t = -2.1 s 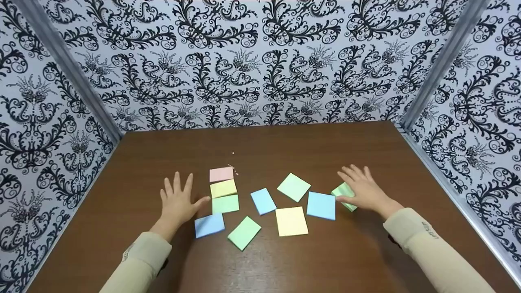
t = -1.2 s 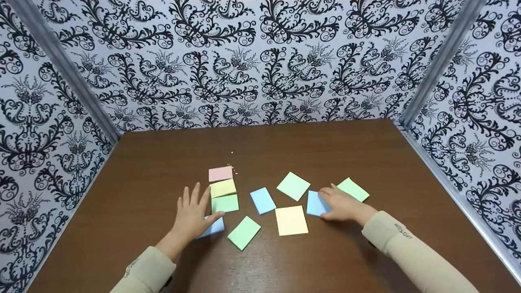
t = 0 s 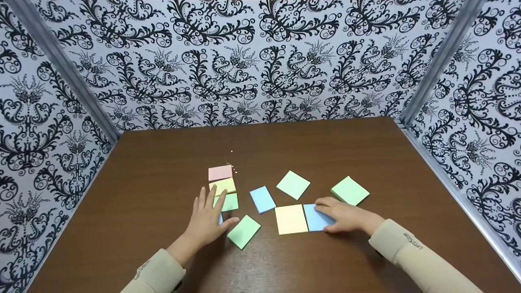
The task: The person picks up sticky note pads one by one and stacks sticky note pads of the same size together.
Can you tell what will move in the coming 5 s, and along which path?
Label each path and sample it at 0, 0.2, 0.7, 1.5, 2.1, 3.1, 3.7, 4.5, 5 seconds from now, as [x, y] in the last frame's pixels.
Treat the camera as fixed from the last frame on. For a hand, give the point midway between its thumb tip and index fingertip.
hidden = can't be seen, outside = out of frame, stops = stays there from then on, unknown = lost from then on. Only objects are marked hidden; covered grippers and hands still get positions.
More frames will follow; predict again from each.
yellow square sticky note pad: [291, 219] [291, 219] [291, 219] [291, 219] [289, 221] [286, 230] [288, 234] stops
right hand: [320, 219] [320, 220] [319, 220] [301, 215] [290, 224] [286, 235] [285, 237] [285, 234] [290, 238]

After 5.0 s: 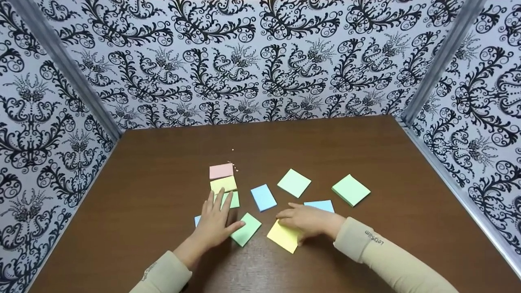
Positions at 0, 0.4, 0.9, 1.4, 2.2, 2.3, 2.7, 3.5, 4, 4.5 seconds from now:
yellow square sticky note pad: [287, 234] [286, 229] [286, 229] [286, 228] [286, 229] [286, 229] [287, 228] [324, 215] stops
right hand: [291, 236] [291, 234] [286, 232] [286, 230] [290, 233] [290, 234] [292, 232] [325, 219] [323, 217] [319, 215]

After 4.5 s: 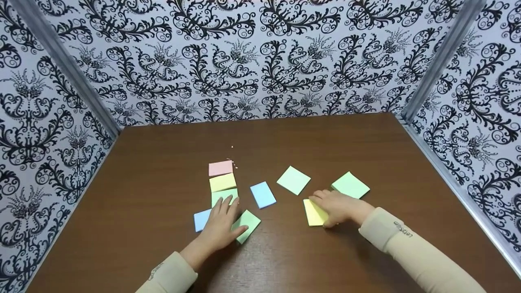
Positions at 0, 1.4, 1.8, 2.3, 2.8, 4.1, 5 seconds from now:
thick green square sticky note pad: [351, 186] [351, 186] [350, 188] [351, 195] [355, 204] stops
right hand: [318, 213] [340, 179] [340, 189] [339, 193] [343, 202] [349, 202] [350, 205]

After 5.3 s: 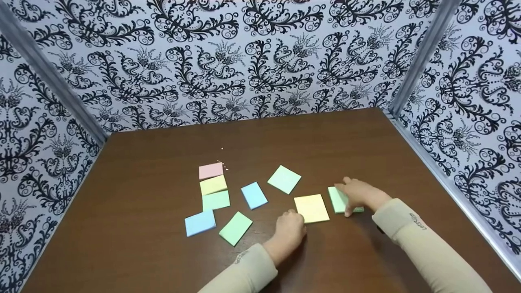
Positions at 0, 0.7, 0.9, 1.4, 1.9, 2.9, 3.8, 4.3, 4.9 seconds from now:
thick green square sticky note pad: [346, 199] [347, 200] [346, 201] [346, 202] [346, 203] [318, 204] [312, 208] stops
right hand: [341, 201] [335, 202] [330, 208] [326, 207] [338, 200] [316, 198] [309, 201] stops

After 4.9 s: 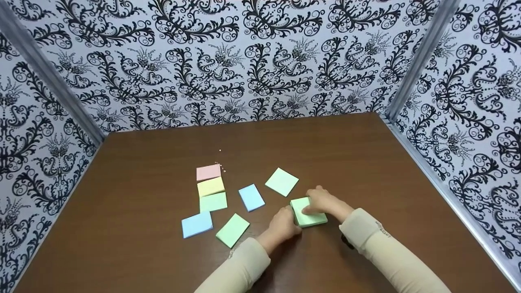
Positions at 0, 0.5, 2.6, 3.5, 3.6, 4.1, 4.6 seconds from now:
thin pale green square sticky note pad: [282, 181] [282, 181] [282, 182] [286, 185] [286, 185] [288, 185] [295, 184]
right hand: [307, 206] [308, 204] [285, 189] [281, 192] [282, 192] [285, 190] [290, 188]

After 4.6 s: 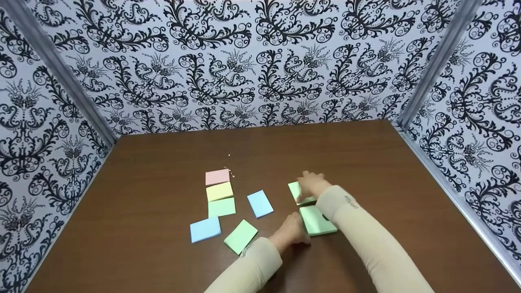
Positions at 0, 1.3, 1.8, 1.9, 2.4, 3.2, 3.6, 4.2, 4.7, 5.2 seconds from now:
thin pale green square sticky note pad: [304, 191] [306, 193] [305, 185] [308, 185] [317, 213] [317, 219] stops
right hand: [299, 196] [297, 190] [300, 180] [301, 179] [309, 206] [311, 215] [322, 214] [323, 216] [323, 216] [332, 212]

